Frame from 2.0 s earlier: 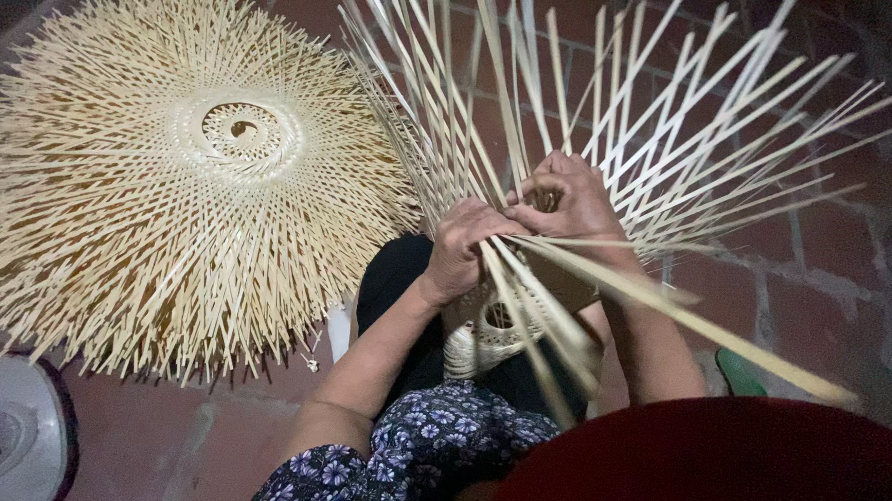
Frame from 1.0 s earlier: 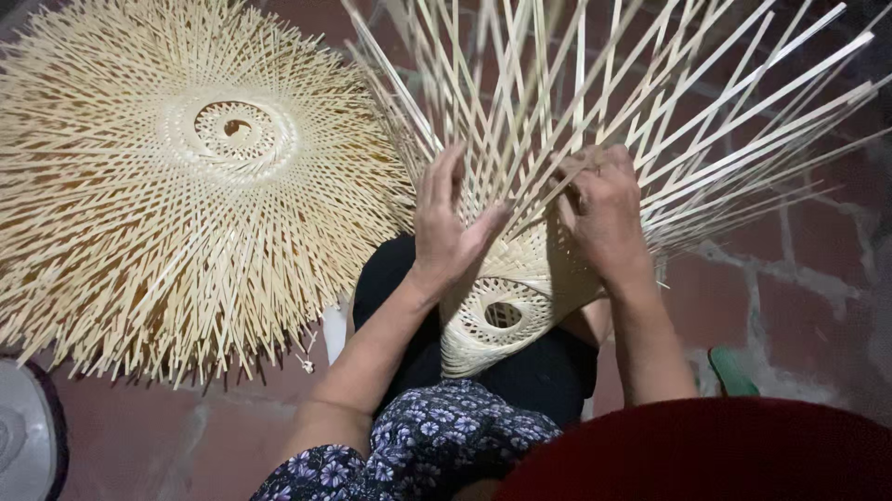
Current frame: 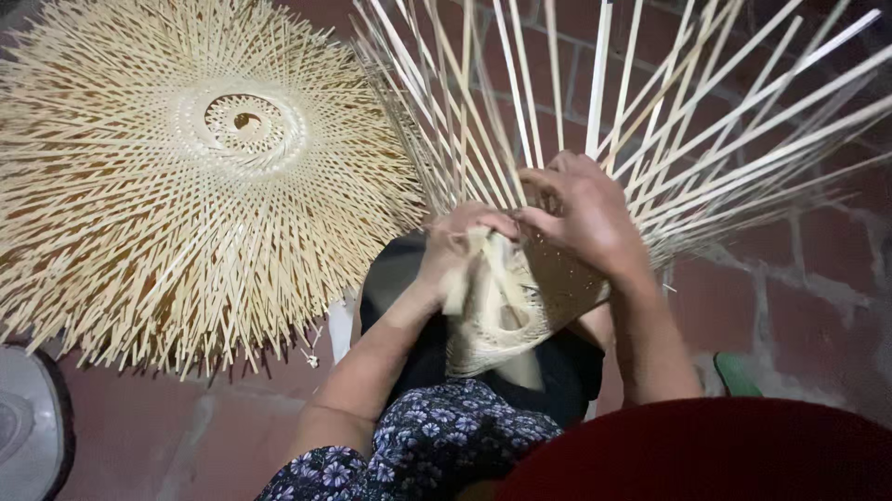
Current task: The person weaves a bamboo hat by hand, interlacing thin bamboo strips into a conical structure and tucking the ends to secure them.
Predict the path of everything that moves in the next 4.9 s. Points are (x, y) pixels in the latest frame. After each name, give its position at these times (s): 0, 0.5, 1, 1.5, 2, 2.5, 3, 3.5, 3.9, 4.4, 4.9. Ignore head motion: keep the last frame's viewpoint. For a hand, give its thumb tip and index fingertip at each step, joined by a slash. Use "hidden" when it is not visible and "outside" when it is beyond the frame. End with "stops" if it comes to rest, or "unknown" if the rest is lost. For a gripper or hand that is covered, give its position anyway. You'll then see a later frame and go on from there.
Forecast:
partly woven conical bamboo hat: (532, 248) (533, 244) (528, 243) (528, 247) (528, 246) (526, 244) (523, 246) (522, 243) (516, 238) (506, 240) (505, 244)
left hand: (507, 236)/(509, 221) (525, 229)/(513, 220) (502, 232)/(504, 220) (499, 235)/(502, 228) (514, 216)/(511, 212) (504, 238)/(499, 231) (500, 259)/(489, 236) (502, 225)/(493, 212) (481, 206)/(461, 174) (486, 237)/(461, 238) (484, 242)/(478, 223)
right hand: (523, 222)/(526, 184) (587, 220)/(564, 194) (528, 190)/(542, 188) (541, 196)/(539, 194) (570, 235)/(560, 224) (537, 174)/(528, 141) (486, 215)/(498, 193) (555, 222)/(530, 194) (521, 178)/(523, 158) (536, 171)/(527, 159) (489, 216)/(487, 184)

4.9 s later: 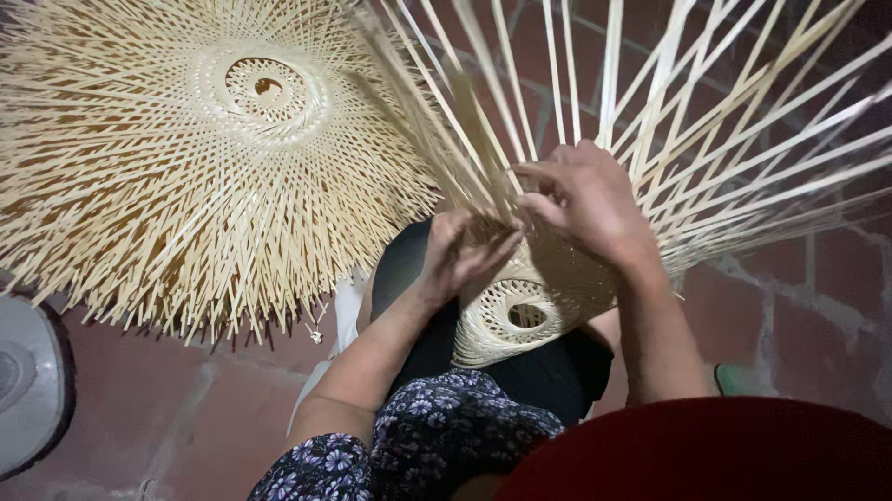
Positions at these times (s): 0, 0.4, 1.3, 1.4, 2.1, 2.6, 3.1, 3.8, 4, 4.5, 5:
partly woven conical bamboo hat: (541, 241) (544, 239) (536, 242) (537, 241) (544, 233) (619, 197) (614, 279) (628, 274) (646, 274) (629, 258) (615, 251)
left hand: (521, 238)/(517, 217) (534, 214)/(526, 199) (469, 238)/(513, 229) (468, 254)/(495, 243) (500, 219)/(500, 196) (551, 166)/(550, 162) (615, 257)/(598, 258) (610, 240)/(603, 241) (639, 256)/(636, 233) (632, 281)/(642, 233) (603, 260)/(619, 245)
right hand: (525, 210)/(527, 177) (597, 239)/(575, 218) (507, 208)/(511, 177) (503, 209)/(515, 188) (538, 174)/(538, 152) (722, 131)/(711, 123) (680, 254)/(674, 253) (670, 237)/(664, 229) (715, 236)/(715, 222) (681, 215)/(683, 200) (687, 228)/(694, 220)

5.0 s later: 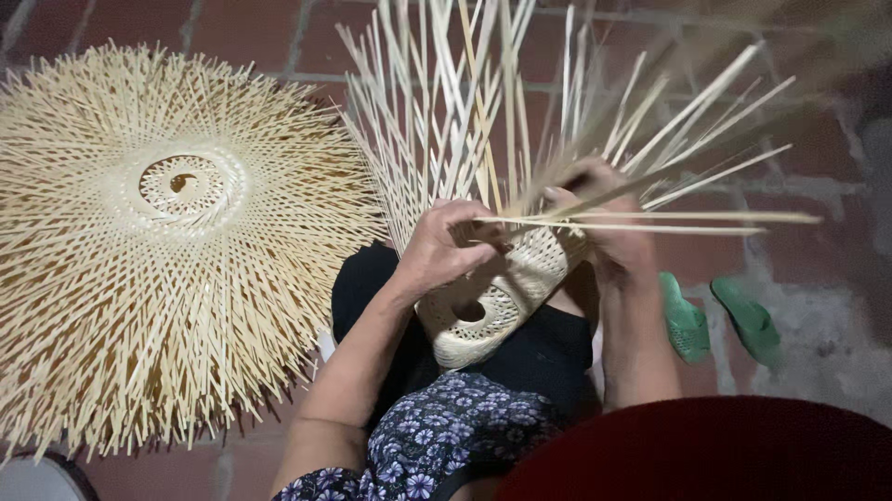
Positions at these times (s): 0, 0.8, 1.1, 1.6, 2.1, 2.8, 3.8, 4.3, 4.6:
partly woven conical bamboo hat: (499, 239) (496, 245) (492, 244) (488, 246) (486, 248) (475, 241) (476, 247) (478, 250) (482, 244)
left hand: (491, 252)/(498, 234) (510, 237)/(505, 215) (498, 265)/(498, 230) (486, 252)/(495, 243) (508, 221)/(502, 202) (474, 220)/(449, 186) (473, 269)/(475, 245) (468, 221)/(479, 222) (480, 241)/(477, 210)
right hand: (551, 196)/(559, 184) (547, 225)/(552, 203) (538, 190)/(537, 162) (503, 228)/(502, 189) (566, 270)/(551, 252) (524, 199)/(520, 165) (485, 233)/(504, 215) (543, 228)/(529, 218) (534, 204)/(532, 178)

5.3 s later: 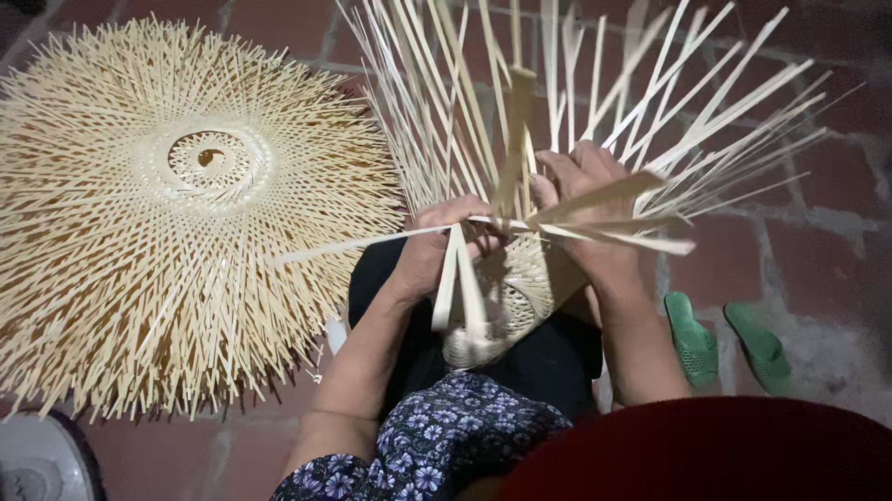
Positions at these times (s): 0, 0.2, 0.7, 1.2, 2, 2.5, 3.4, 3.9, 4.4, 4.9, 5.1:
partly woven conical bamboo hat: (513, 239) (513, 239) (510, 245) (509, 236) (504, 237) (498, 241) (500, 238) (487, 232) stops
left hand: (494, 245)/(500, 224) (488, 229)/(485, 220) (489, 205)/(497, 207) (499, 234)/(492, 217) (472, 225)/(480, 218) (481, 234)/(476, 206) (496, 234)/(495, 217) (438, 206)/(421, 202) (457, 222)/(447, 197) (495, 222)/(485, 206) (475, 233)/(471, 218)
right hand: (538, 179)/(551, 159) (543, 199)/(539, 194) (550, 233)/(540, 222) (535, 179)/(544, 124) (511, 193)/(529, 169) (503, 222)/(499, 195) (530, 173)/(541, 136) (513, 181)/(513, 166) (493, 212)/(489, 189) (554, 246)/(533, 232) (522, 188)/(515, 163)

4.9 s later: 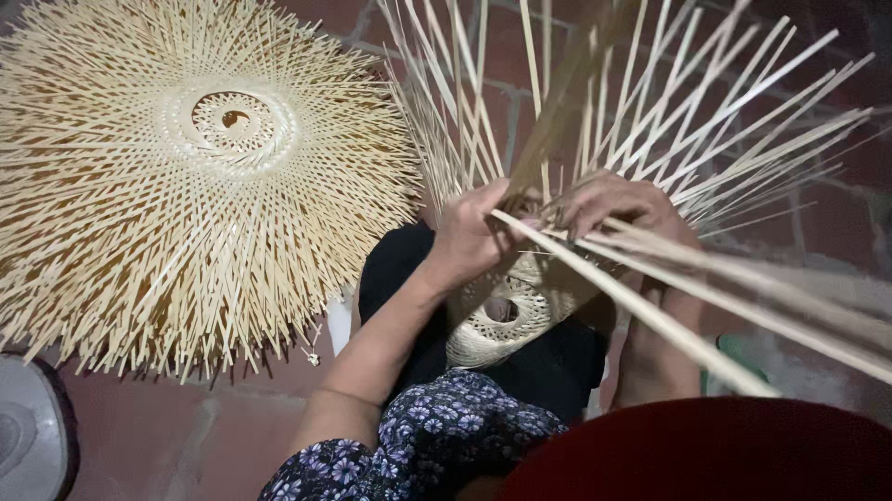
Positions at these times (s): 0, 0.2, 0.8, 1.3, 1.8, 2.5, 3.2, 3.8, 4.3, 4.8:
partly woven conical bamboo hat: (523, 237) (527, 237) (524, 236) (526, 238) (527, 232) (546, 234) stops
left hand: (539, 223)/(530, 206) (526, 231)/(521, 215) (507, 235)/(501, 223) (508, 227)/(508, 225) (512, 231)/(517, 204) (422, 399)/(382, 351) (471, 481)/(465, 426) (514, 477)/(521, 410) (517, 438)/(528, 372) (502, 381)/(503, 313)
right hand: (603, 254)/(583, 237) (570, 193)/(565, 167) (556, 183)/(556, 177) (562, 218)/(549, 210) (544, 173)/(564, 134) (531, 304)/(531, 298) (453, 355)/(454, 348) (453, 362)/(455, 354) (474, 354)/(476, 346) (487, 321)/(490, 311)

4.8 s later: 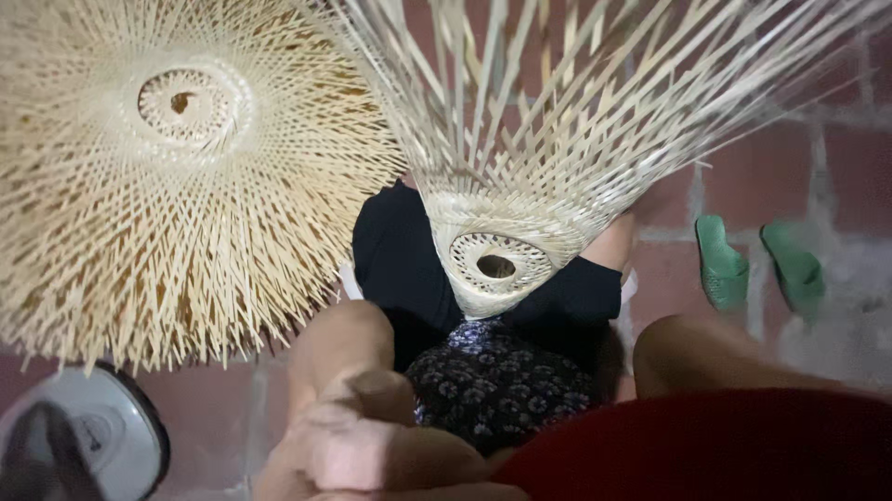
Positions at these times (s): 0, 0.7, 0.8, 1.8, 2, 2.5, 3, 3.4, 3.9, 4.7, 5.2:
left hand: (473, 397)/(454, 332) (441, 152)/(393, 88) (454, 154)/(418, 94) (497, 205)/(466, 165) (488, 187)/(470, 160) (465, 182)/(454, 174) (471, 199)/(471, 187) (485, 166)/(476, 160) (455, 183)/(450, 169) (468, 177)/(455, 166) (454, 183)/(445, 170)
right hand: (481, 284)/(483, 273) (571, 141)/(575, 123) (540, 137)/(543, 111) (549, 82)/(557, 65) (527, 87)/(528, 72) (524, 105)/(531, 94) (473, 160)/(483, 136) (521, 140)/(506, 126) (491, 106)/(496, 105) (492, 124)/(482, 87) (462, 133)/(469, 117)

